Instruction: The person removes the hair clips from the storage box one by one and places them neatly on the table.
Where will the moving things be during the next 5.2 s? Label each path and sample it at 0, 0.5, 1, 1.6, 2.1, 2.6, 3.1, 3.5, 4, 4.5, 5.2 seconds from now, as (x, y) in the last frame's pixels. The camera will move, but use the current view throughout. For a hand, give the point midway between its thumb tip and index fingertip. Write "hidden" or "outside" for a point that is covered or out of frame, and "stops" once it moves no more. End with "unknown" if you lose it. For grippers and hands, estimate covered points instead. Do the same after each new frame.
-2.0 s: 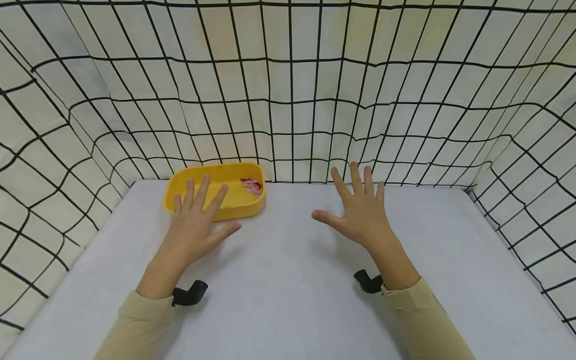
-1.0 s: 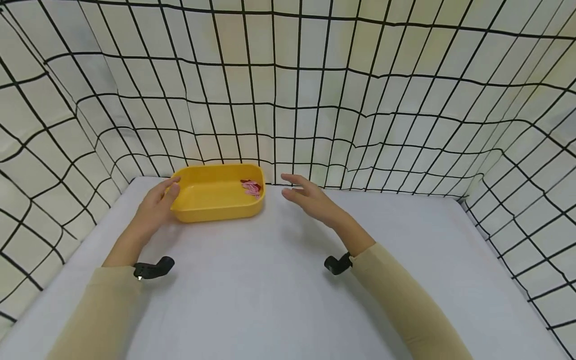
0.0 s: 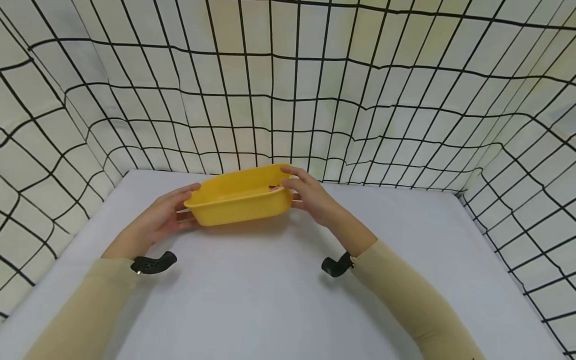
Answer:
yellow plastic storage box: (240, 195) (261, 199) (280, 210) (299, 212) (303, 216) (302, 217) (301, 219) (305, 224) stops
pink hair clip: hidden hidden hidden hidden (290, 204) (293, 209) (297, 214) (301, 219) (301, 219) hidden hidden
pink hair clip: hidden hidden hidden (258, 205) (262, 207) (262, 210) (264, 215) (269, 222) stops
left hand: (187, 188) (208, 192) (226, 197) (247, 198) (250, 206) (250, 205) (250, 206) (251, 215) stops
right hand: (271, 175) (291, 181) (315, 200) (333, 218) (336, 220) (336, 223) (336, 222) (338, 221) (303, 199) (287, 218) (298, 224)

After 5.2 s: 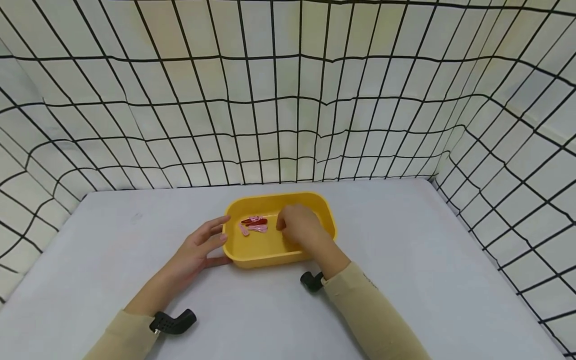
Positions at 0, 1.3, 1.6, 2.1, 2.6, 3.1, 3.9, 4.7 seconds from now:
pink hair clip: hidden (334, 191) (340, 191) (345, 190) (352, 202) (348, 209) (344, 213) (344, 216)
right hand: (272, 229) (320, 188) (326, 187) (332, 189) (338, 196) (335, 204) (333, 211) (321, 195)

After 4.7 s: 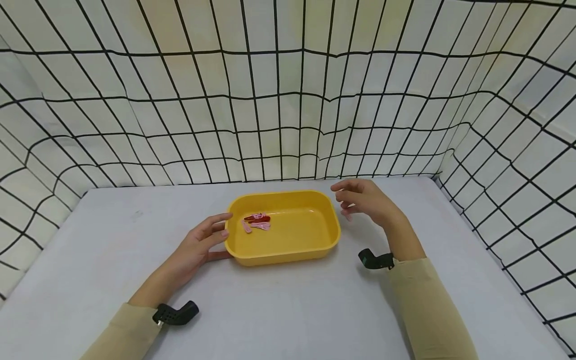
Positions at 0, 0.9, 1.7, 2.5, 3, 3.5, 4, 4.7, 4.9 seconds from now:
pink hair clip: (247, 227) (247, 227) hidden hidden hidden (257, 216) (280, 210) (328, 180) (338, 177)
right hand: (323, 193) (244, 208) (233, 234) (247, 242) (250, 232) (248, 222) (267, 208) (312, 177) (323, 175)

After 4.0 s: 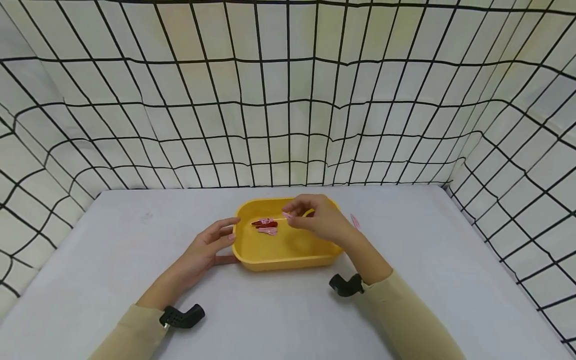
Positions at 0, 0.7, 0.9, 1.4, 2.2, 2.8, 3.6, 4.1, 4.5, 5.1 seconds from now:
pink hair clip: (288, 215) (337, 186) (347, 183) (358, 185) (364, 192) (365, 201) (363, 212) (359, 217) stops
right hand: (275, 213) (321, 183) (331, 181) (344, 180) (349, 187) (352, 196) (350, 209) (346, 212) (347, 209) (326, 194)

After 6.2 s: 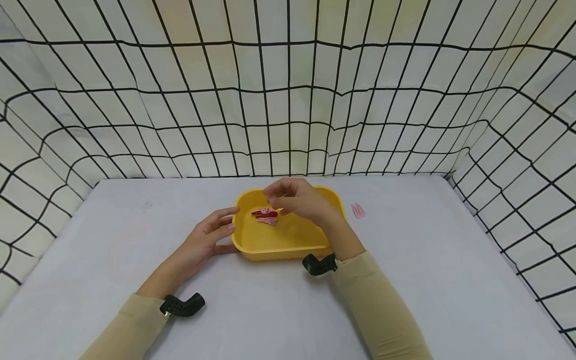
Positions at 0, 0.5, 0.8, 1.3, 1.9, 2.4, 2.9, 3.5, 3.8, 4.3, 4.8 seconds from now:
red hair clip: hidden hidden hidden hidden hidden hidden (278, 191) (326, 190) (340, 184) (352, 181) (363, 183)
right hand: (256, 199) (253, 215) (255, 220) (261, 226) (262, 223) (258, 222) (267, 195) (311, 184) (325, 179) (338, 176) (350, 177)

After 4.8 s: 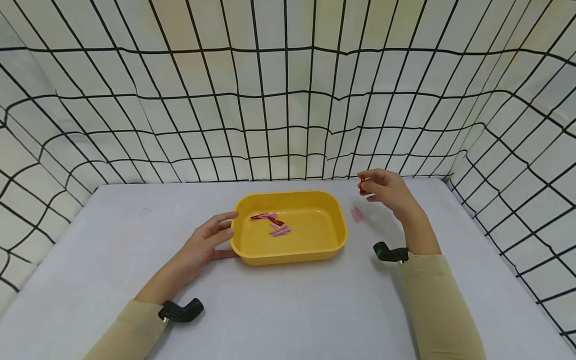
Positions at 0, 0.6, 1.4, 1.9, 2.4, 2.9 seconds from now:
red hair clip: (362, 186) (366, 194) (365, 201) (364, 204) stops
right hand: (348, 180) (352, 188) (351, 198) (350, 200) (349, 202) (351, 206)

